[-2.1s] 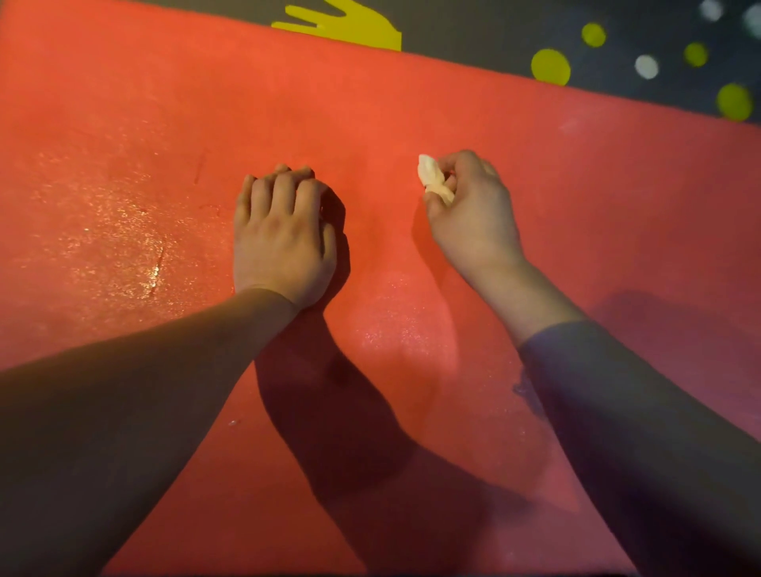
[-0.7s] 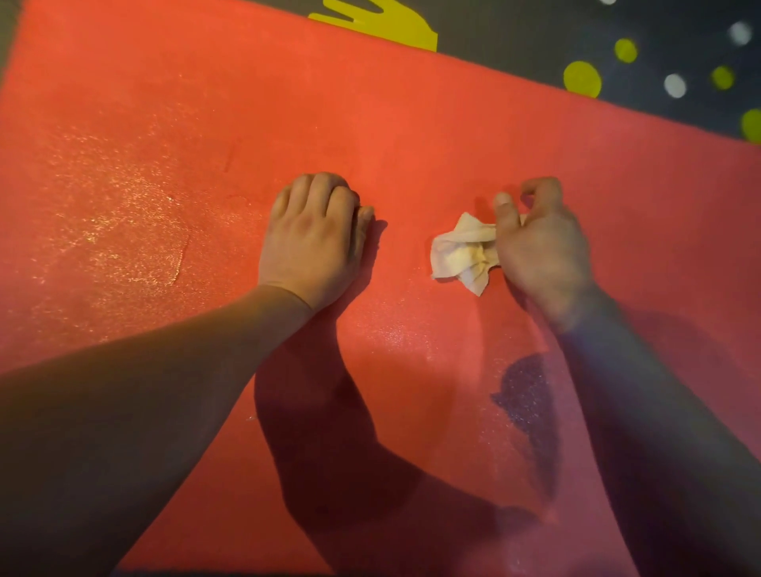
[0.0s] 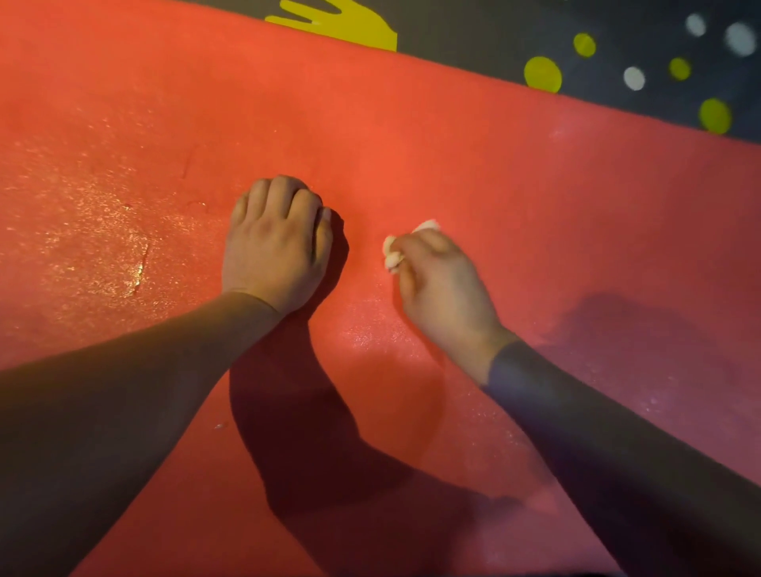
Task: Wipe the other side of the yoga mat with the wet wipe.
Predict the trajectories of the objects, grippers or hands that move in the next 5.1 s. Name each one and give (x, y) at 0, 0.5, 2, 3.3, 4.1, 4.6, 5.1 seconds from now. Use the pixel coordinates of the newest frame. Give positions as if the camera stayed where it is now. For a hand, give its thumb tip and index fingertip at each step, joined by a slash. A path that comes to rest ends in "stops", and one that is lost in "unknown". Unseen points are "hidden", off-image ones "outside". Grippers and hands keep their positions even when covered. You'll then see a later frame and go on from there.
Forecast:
crumpled white wet wipe: (397, 250) (371, 167) (368, 48) (466, 106) (370, 352) (319, 398) (318, 406)
left hand: (320, 209)/(307, 210) (321, 211)/(307, 209) (317, 222)/(306, 215) (320, 218)/(309, 213) (255, 324)/(241, 278) (248, 330)/(234, 273) (246, 331)/(231, 275)
right hand: (415, 266)/(393, 262) (389, 178)/(372, 183) (380, 47)/(380, 52) (486, 123)/(468, 128) (383, 360)/(358, 328) (338, 408)/(330, 398) (338, 422)/(324, 400)

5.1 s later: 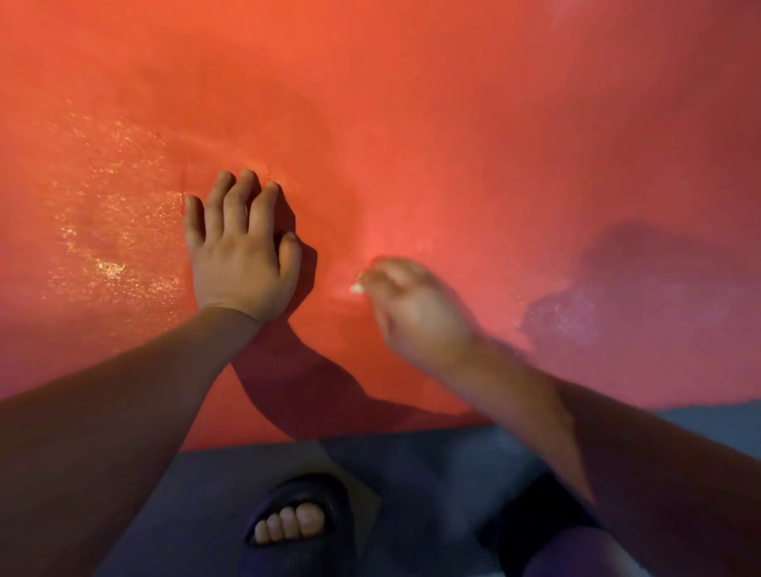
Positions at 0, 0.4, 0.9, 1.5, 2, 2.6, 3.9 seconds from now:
crumpled white wet wipe: (358, 288) (436, 221) (445, 233) (323, 299) (300, 251) (293, 283) (285, 178)
left hand: (285, 234)/(263, 185) (285, 233)/(264, 186) (284, 234)/(264, 186) (275, 234)/(265, 185) (235, 238)/(218, 186) (227, 242)/(217, 190) (219, 243)/(207, 185)
right hand: (377, 297)/(361, 286) (453, 234)/(437, 224) (465, 246)/(452, 233) (345, 311)/(326, 301) (326, 257)/(307, 249) (310, 280)/(293, 285) (304, 182)/(291, 179)

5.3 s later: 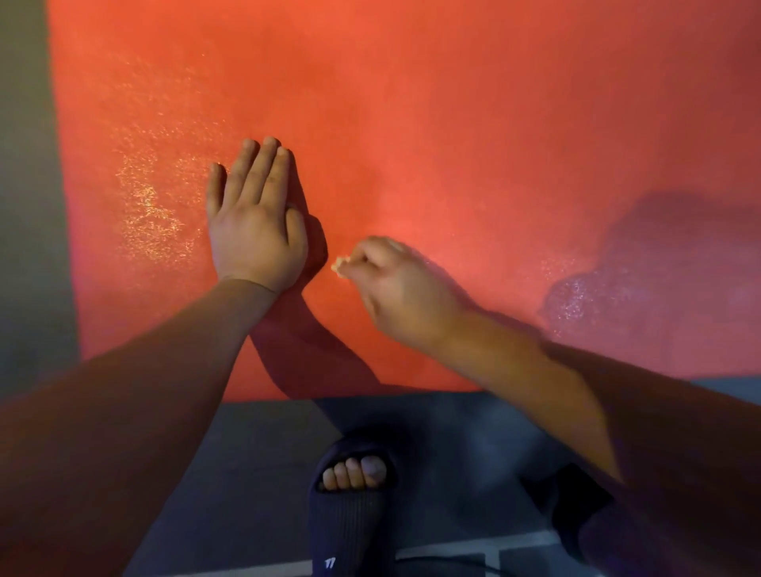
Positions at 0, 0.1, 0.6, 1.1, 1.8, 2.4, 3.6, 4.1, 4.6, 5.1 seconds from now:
crumpled white wet wipe: (340, 267) (343, 331) (374, 332) (392, 377) (462, 264) (426, 359) (334, 240) (355, 239) (391, 221) (370, 148)
left hand: (286, 208)/(276, 146) (286, 208)/(276, 146) (290, 217)/(277, 161) (299, 301)/(291, 249) (294, 305)/(291, 252) (293, 304)/(290, 252) (290, 307)/(286, 284) (289, 307)/(285, 285) (288, 307)/(285, 286) (314, 170)/(300, 151)
right hand: (360, 276)/(345, 264) (358, 337)/(348, 328) (390, 345)/(372, 335) (415, 385)/(395, 380) (480, 278)/(463, 266) (444, 372)/(425, 358) (356, 248)/(340, 242) (378, 250)/(361, 242) (408, 232)/(393, 224) (391, 145)/(375, 149)

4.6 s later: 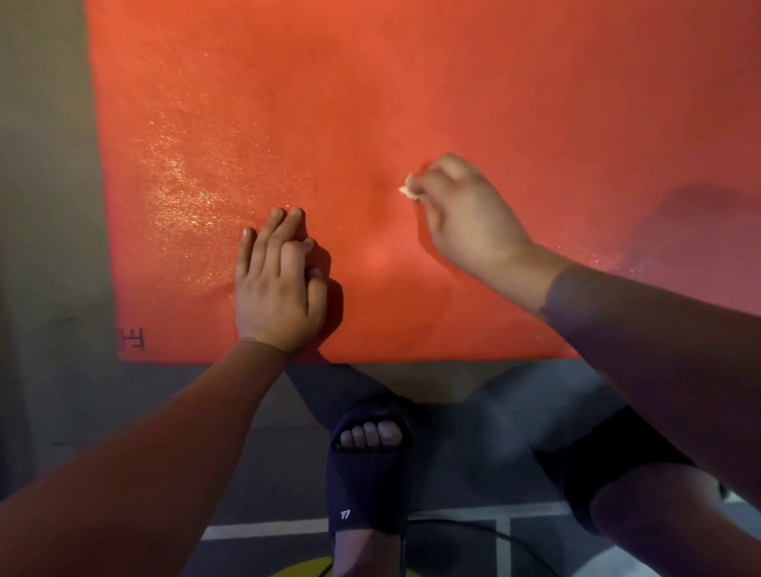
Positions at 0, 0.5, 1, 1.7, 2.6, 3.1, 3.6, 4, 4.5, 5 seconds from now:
crumpled white wet wipe: (409, 188) (390, 115) (405, 125) (431, 29) outside outside outside outside outside outside
left hand: (308, 273)/(306, 253) (335, 137)/(321, 119) (347, 34)/outside (356, 29)/outside (360, 20)/outside (358, 26)/outside (358, 22)/outside (358, 26)/outside (354, 18)/outside (384, 131)/(319, 9)
right hand: (426, 199)/(411, 192) (411, 111)/(395, 117) (424, 140)/(407, 139) (456, 47)/(438, 50) outside outside outside outside outside outside

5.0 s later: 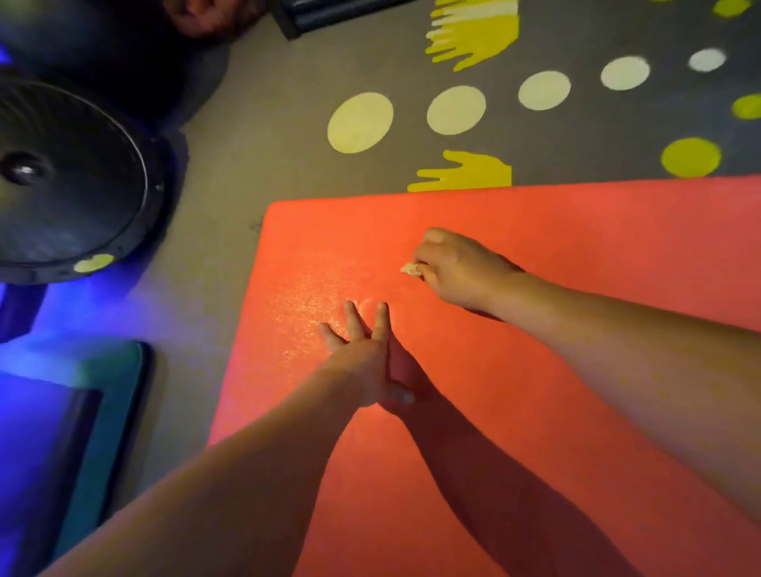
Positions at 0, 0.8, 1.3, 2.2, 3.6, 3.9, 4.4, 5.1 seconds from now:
crumpled white wet wipe: (411, 269) (445, 227) (399, 197) (383, 292) (440, 292) (406, 360) (360, 334) (358, 271)
left hand: (414, 399)/(378, 302) (403, 390)/(379, 295) (405, 392)/(378, 292) (371, 391)/(343, 298) (351, 394)/(347, 304) (353, 390)/(348, 301) (341, 412)/(299, 332) (329, 433)/(296, 361)
right hand: (418, 268)/(424, 273) (459, 231)/(457, 225) (412, 193)/(411, 195) (397, 293)/(393, 296) (454, 303)/(452, 296) (429, 373)/(418, 367) (378, 337)/(374, 331) (368, 273)/(374, 265)

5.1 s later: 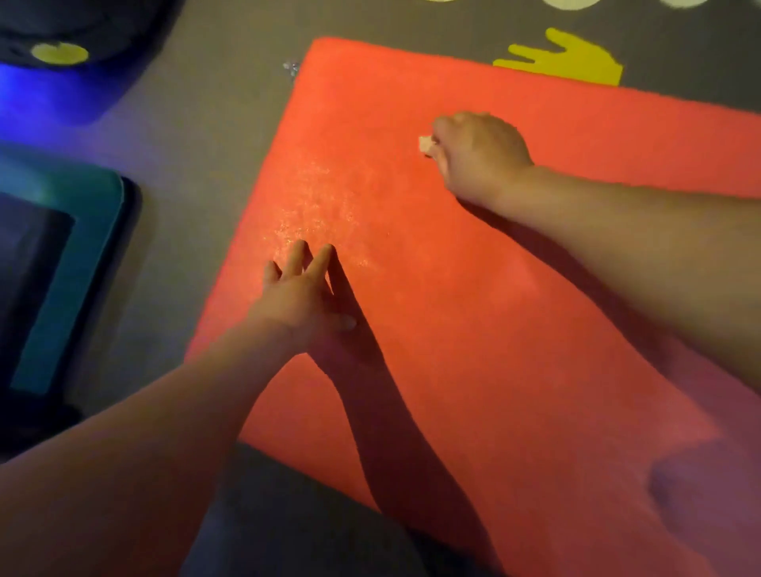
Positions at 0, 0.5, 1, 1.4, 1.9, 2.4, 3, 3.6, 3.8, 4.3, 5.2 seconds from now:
crumpled white wet wipe: (427, 145) (382, 325) (454, 228) (396, 297) (364, 310) (338, 334) (362, 255) (365, 313) (351, 346) (333, 374) (340, 356)
left hand: (351, 321)/(324, 239) (335, 392)/(300, 302) (329, 386)/(304, 298) (330, 388)/(307, 299) (308, 402)/(286, 309) (305, 401)/(284, 310) (304, 402)/(283, 311) (304, 403)/(280, 316) (293, 410)/(258, 343) stops
right hand: (440, 149)/(445, 143) (388, 330)/(400, 326) (463, 234)/(473, 228) (408, 307)/(413, 300) (374, 319)/(378, 310) (353, 340)/(353, 332) (373, 261)/(377, 251) (375, 318)/(379, 307) (360, 363)/(364, 346) (336, 382)/(354, 368) (351, 361)/(361, 345)

